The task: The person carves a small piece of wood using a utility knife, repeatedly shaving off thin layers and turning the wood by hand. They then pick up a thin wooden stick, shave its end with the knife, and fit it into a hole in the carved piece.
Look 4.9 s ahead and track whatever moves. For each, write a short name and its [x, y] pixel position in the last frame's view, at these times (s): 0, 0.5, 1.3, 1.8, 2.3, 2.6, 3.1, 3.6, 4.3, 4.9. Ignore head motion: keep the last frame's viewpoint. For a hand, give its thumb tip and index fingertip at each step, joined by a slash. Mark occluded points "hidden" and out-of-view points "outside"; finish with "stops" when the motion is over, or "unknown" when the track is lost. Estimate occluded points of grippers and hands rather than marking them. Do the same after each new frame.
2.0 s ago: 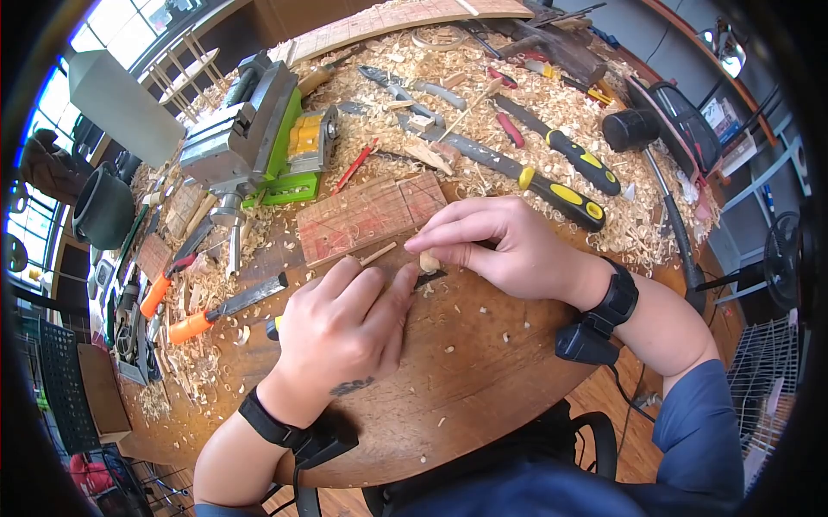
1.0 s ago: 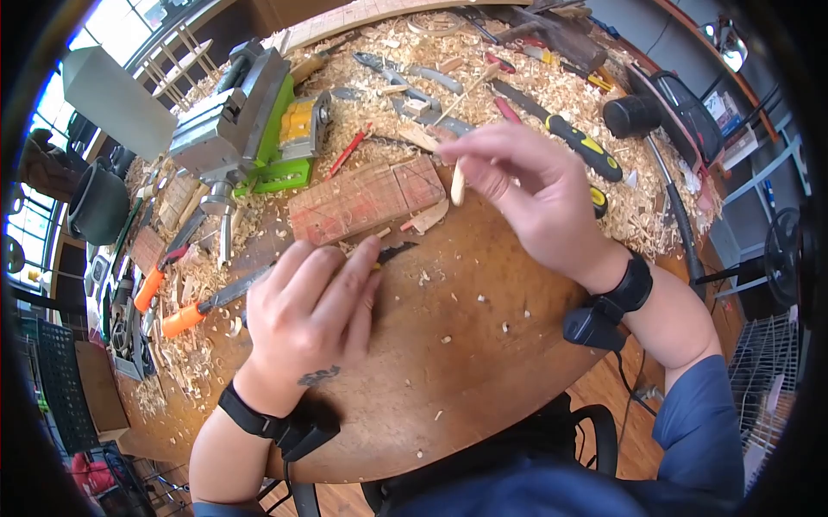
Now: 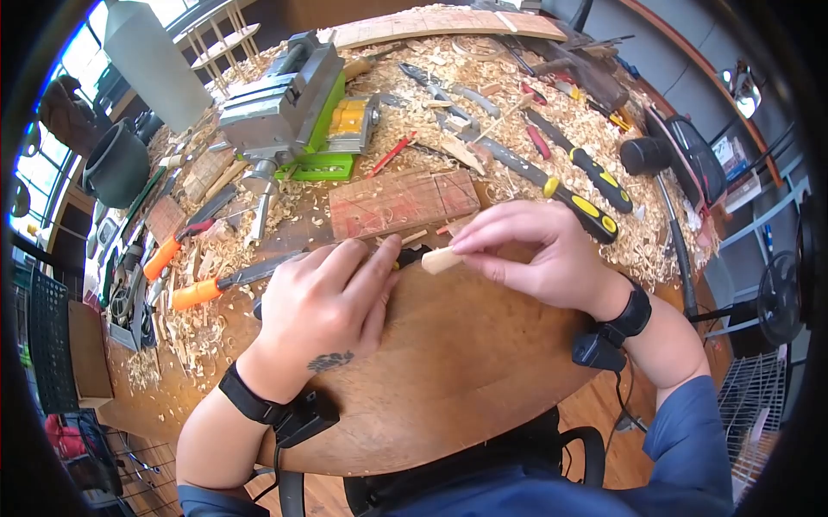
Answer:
small pale carved wood piece: [442, 260] [475, 189] [453, 277] [459, 295] [454, 280] [456, 267] [459, 266] [461, 271] stops
yellow and black utility knife: [347, 277] [343, 267] [341, 266] [346, 268] [354, 269] [349, 261] [350, 268] [375, 272] stops
left hand: [379, 279]/[394, 238] [373, 270]/[390, 228] [368, 279]/[390, 228] [373, 279]/[393, 233] [369, 280]/[397, 231] [360, 279]/[392, 219] [376, 274]/[394, 228] [399, 285]/[418, 246] [407, 282]/[430, 242] [403, 287]/[435, 245]
right hand: [474, 257]/[460, 245] [495, 204]/[488, 191] [480, 245]/[479, 239] [462, 313]/[440, 293] [460, 277]/[444, 261] [467, 263]/[454, 247] [468, 256]/[453, 244] stops

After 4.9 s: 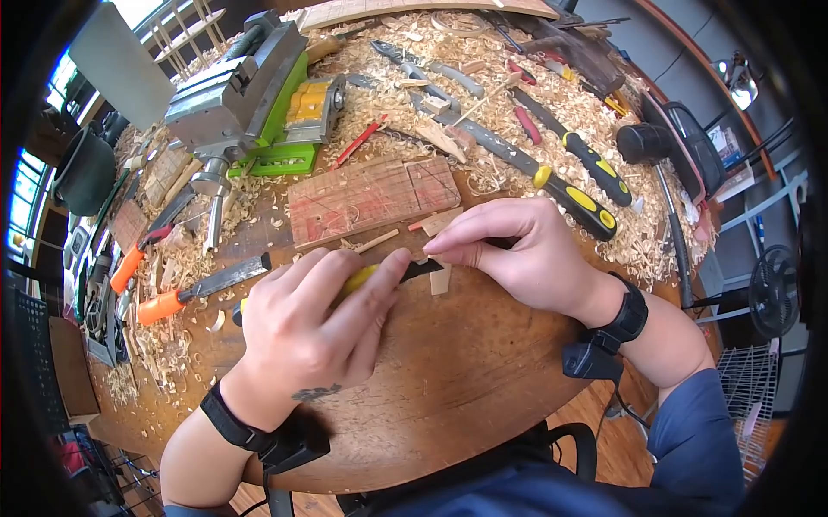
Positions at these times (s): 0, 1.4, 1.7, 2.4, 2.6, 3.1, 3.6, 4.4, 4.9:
small pale carved wood piece: [440, 278] [438, 266] [439, 273] [439, 263] [440, 261] [441, 271] [438, 257] [439, 256] [438, 270]
yellow and black utility knife: [344, 286] [345, 300] [342, 281] [360, 300] [356, 297] [352, 280] [357, 295] [362, 302] [351, 284]
left hand: [373, 298]/[406, 251] [379, 316]/[418, 277] [372, 295]/[403, 248] [392, 316]/[426, 277] [389, 313]/[425, 274] [381, 294]/[411, 249] [393, 309]/[427, 269] [399, 312]/[432, 270] [381, 298]/[420, 247]
right hand: [447, 257]/[428, 248] [445, 254]/[432, 240] [442, 254]/[431, 240] [447, 254]/[432, 240] [443, 250]/[433, 236] stops

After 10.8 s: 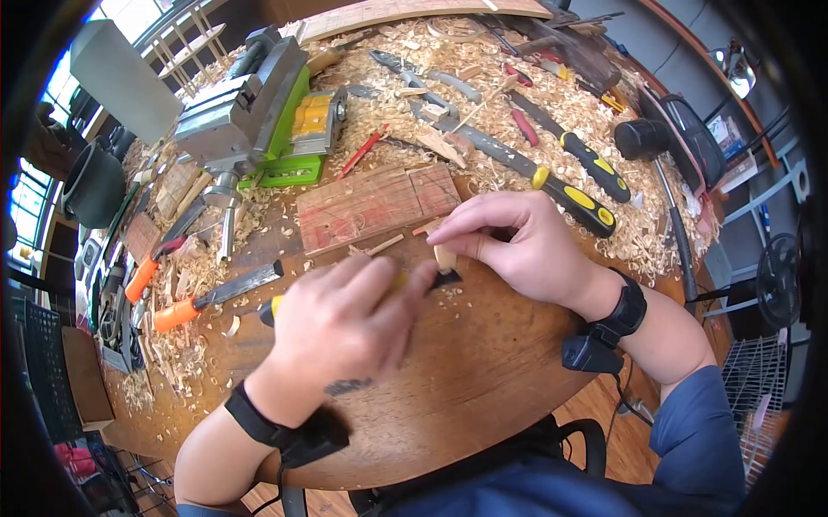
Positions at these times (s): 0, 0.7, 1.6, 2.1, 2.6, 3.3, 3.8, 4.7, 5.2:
small pale carved wood piece: [445, 257] [445, 267] [446, 264] [452, 226] [439, 239] [444, 273] [445, 274] [442, 270] [441, 266]
yellow and black utility knife: [365, 291] [362, 280] [343, 275] [335, 279] [333, 275] [354, 281] stops
left hand: [395, 301]/[422, 260] [389, 291]/[420, 241] [366, 282]/[387, 238] [355, 287]/[374, 244] [353, 286]/[372, 243] [378, 293]/[403, 255] [388, 293]/[417, 251] [390, 297]/[420, 256] [379, 292]/[415, 256]
right hand: [446, 244]/[431, 237] [444, 244]/[432, 234] [449, 241]/[439, 227] [452, 247]/[441, 219] [458, 235]/[444, 219] [449, 254]/[437, 249] [448, 253]/[442, 247] [449, 252]/[439, 246] [449, 255]/[432, 248]

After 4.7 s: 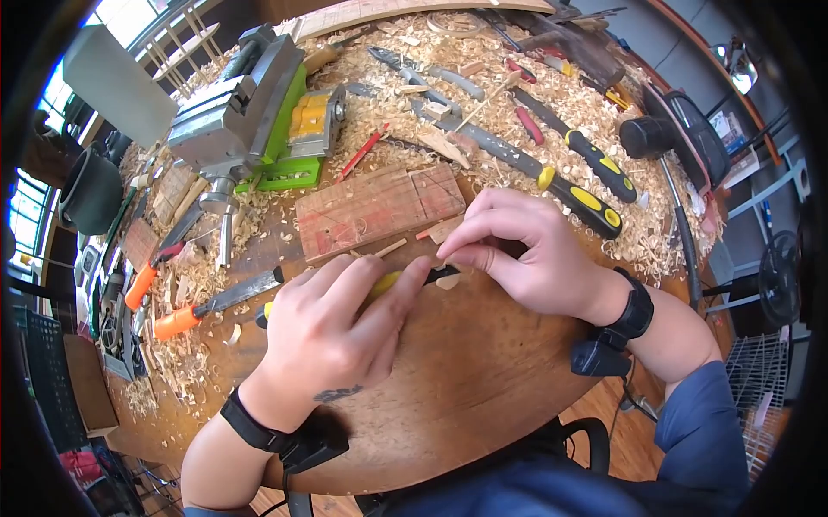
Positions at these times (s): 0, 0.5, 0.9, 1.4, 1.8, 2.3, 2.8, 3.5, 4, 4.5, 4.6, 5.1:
small pale carved wood piece: [448, 277] [446, 272] [445, 272] [448, 271] [447, 266] [447, 269] [445, 269] [446, 266] stops
left hand: [394, 303]/[425, 263] [383, 300]/[420, 263] [383, 300]/[422, 264] [394, 293]/[422, 264] [394, 303]/[423, 271] [391, 294]/[418, 266] [392, 308]/[425, 274] [385, 302]/[419, 267] [385, 298]/[419, 259] [400, 297]/[427, 267] [399, 298]/[425, 269] [393, 285]/[421, 253]

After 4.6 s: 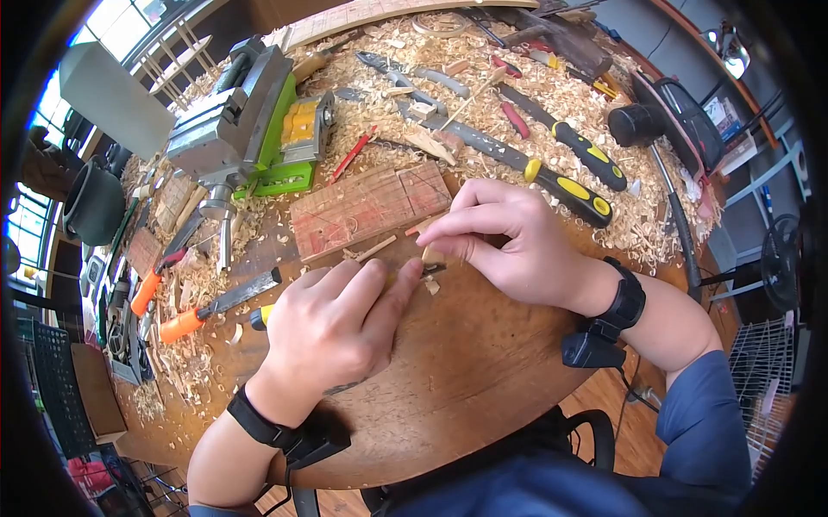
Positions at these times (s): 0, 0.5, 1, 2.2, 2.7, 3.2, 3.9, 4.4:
left hand: [390, 293]/[413, 263] [384, 280]/[408, 248] [388, 291]/[414, 260] [393, 293]/[414, 263] [370, 288]/[399, 249] [385, 292]/[407, 262] [379, 292]/[408, 256] [376, 287]/[403, 245]

